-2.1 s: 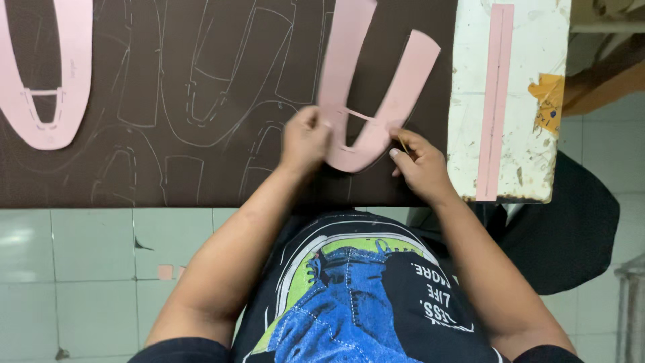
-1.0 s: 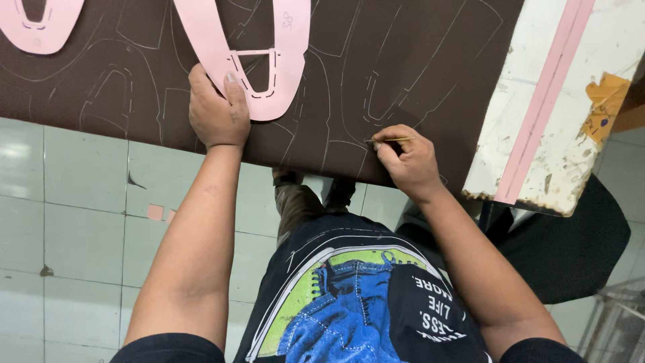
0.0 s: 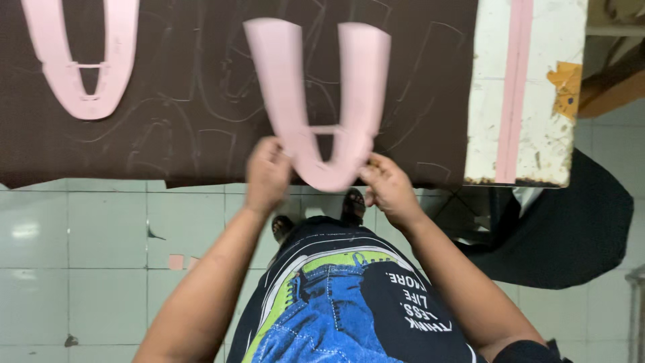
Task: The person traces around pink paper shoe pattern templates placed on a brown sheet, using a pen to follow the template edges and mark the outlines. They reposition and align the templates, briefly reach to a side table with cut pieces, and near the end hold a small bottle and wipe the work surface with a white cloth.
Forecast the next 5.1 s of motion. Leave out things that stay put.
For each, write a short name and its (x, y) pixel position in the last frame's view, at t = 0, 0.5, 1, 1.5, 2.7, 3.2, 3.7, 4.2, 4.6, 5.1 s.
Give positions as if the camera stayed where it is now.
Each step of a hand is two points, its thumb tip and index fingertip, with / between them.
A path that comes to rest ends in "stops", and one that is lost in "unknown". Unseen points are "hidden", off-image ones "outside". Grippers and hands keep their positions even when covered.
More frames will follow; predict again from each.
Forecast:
pink U-shaped shoe template: (322, 129) (444, 128) (441, 117) stops
thin yellow marking pen: (371, 164) (467, 162) (376, 48) outside (247, 45) (232, 100) (232, 68) outside outside (149, 19)
left hand: (288, 155)/(289, 149) (205, 221)/(203, 206) (152, 211)/(151, 201) (129, 213)/(125, 210) (118, 152)/(103, 138) (114, 151)/(104, 138) (114, 152)/(102, 138) (112, 147)/(99, 134) (106, 143)/(96, 132) (107, 150)/(98, 137)
right hand: (367, 171)/(365, 161) (460, 155)/(475, 150) (376, 38)/(368, 44) outside (243, 50)/(240, 46) (225, 105)/(223, 99) (218, 72)/(216, 66) outside outside (145, 8)/(148, 31)

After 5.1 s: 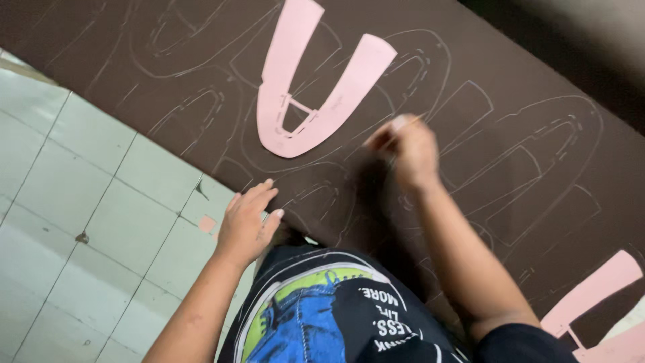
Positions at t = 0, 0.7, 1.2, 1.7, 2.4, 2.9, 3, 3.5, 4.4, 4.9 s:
thin yellow marking pen: (395, 130) (262, 175) (261, 175) (254, 93) outside outside outside (147, 67) outside outside
left hand: (279, 215)/(275, 192) (139, 203)/(147, 189) (118, 207)/(126, 196) (102, 174)/(110, 164) (68, 74)/(52, 44) (73, 76)/(59, 45) (72, 77)/(59, 46) (67, 82)/(59, 53) outside outside
right hand: (401, 122)/(384, 134) (248, 173)/(251, 168) (249, 172)/(252, 169) (244, 83)/(249, 77) outside outside outside (140, 70)/(138, 64) outside outside

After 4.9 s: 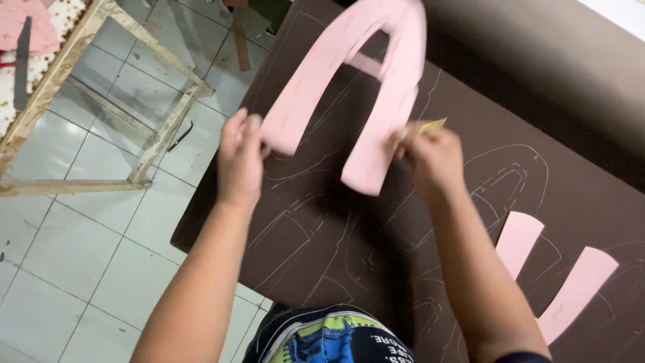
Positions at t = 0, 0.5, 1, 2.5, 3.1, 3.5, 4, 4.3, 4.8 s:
pink U-shaped shoe template: (363, 66) (291, 208) (288, 211) (283, 213) (282, 201) (272, 194) (359, 206) (398, 249) (417, 249)
thin yellow marking pen: (430, 126) (409, 216) (441, 131) outside (414, 277) (397, 347) outside outside outside
left hand: (259, 126)/(255, 113) (239, 248)/(242, 238) (239, 246)/(241, 245) (233, 248)/(233, 257) (228, 242)/(229, 244) (225, 251)/(225, 242) (308, 288)/(308, 268) (395, 324)/(395, 306) outside
right hand: (402, 137)/(398, 138) (404, 214)/(400, 216) (431, 129)/(433, 124) outside (415, 269)/(397, 268) (391, 347)/(382, 328) outside outside outside

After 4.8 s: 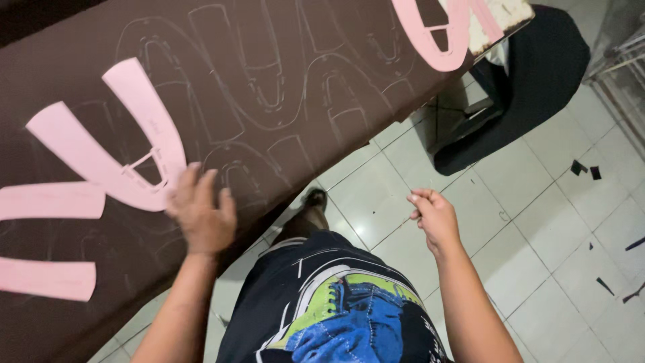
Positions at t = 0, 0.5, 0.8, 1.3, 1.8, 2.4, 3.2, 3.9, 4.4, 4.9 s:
pink U-shaped shoe template: (436, 27) (436, 27) (429, 34) (392, 33) (262, 113) (89, 132) (35, 155) stops
thin yellow marking pen: (416, 199) (461, 68) (457, 40) outside (307, 75) (121, 134) outside hidden hidden hidden
left hand: (226, 193)/(212, 171) (320, 106)/(311, 83) (316, 107)/(307, 87) (523, 2)/outside unknown
right hand: (414, 198)/(412, 194) (443, 72)/(453, 69) (441, 34)/(467, 25) (434, 16)/(431, 16) (304, 94)/(299, 94) (117, 144)/(117, 136) outside outside outside outside

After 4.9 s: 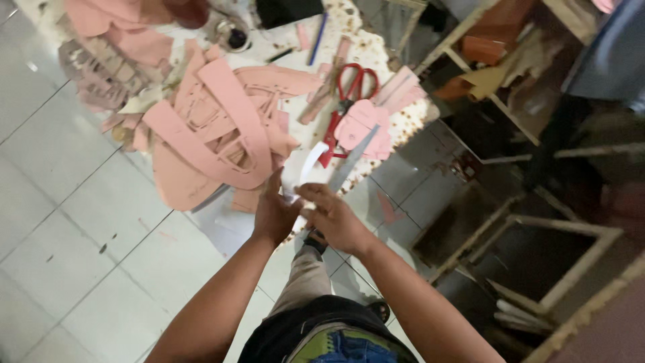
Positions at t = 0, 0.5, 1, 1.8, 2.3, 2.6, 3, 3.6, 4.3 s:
small bottle with red label: (287, 192) (417, 336) outside outside outside outside outside outside outside
white cloth: (310, 171) (426, 313) outside outside outside outside outside outside outside
left hand: (296, 200)/(284, 172) (428, 359)/(443, 337) outside outside outside outside outside outside outside
right hand: (306, 213)/(298, 192) outside/(478, 354) outside outside outside outside outside outside outside

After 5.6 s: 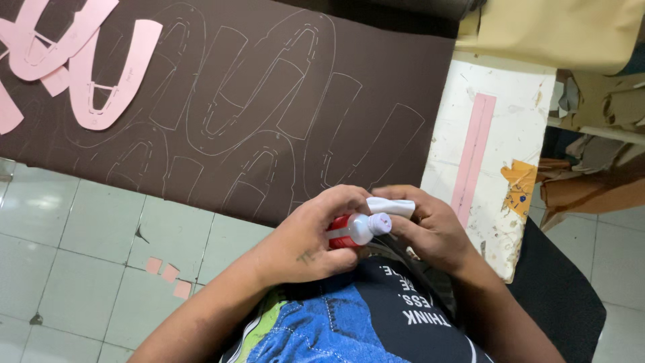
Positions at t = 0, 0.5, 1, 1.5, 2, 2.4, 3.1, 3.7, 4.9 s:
small bottle with red label: (355, 229) (347, 240) (332, 240) (333, 250) (334, 248) (333, 221) (340, 210) (346, 207) (347, 207)
white cloth: (391, 209) (386, 234) (367, 231) (362, 217) (368, 232) (383, 226) (372, 223) (371, 225) (361, 231)
left hand: (353, 253)/(367, 208) (351, 269)/(366, 225) (342, 266)/(353, 222) (335, 277)/(347, 233) (342, 274)/(345, 231) (343, 244)/(342, 203) (331, 222)/(342, 192) (335, 218)/(348, 189) (332, 221)/(348, 190)
right hand: (391, 225)/(385, 202) (404, 230)/(395, 213) (378, 235)/(376, 220) (378, 244)/(371, 232) (372, 229)/(367, 214) (390, 216)/(379, 204) (380, 219)/(368, 206) (376, 214)/(364, 202) (363, 213)/(351, 204)

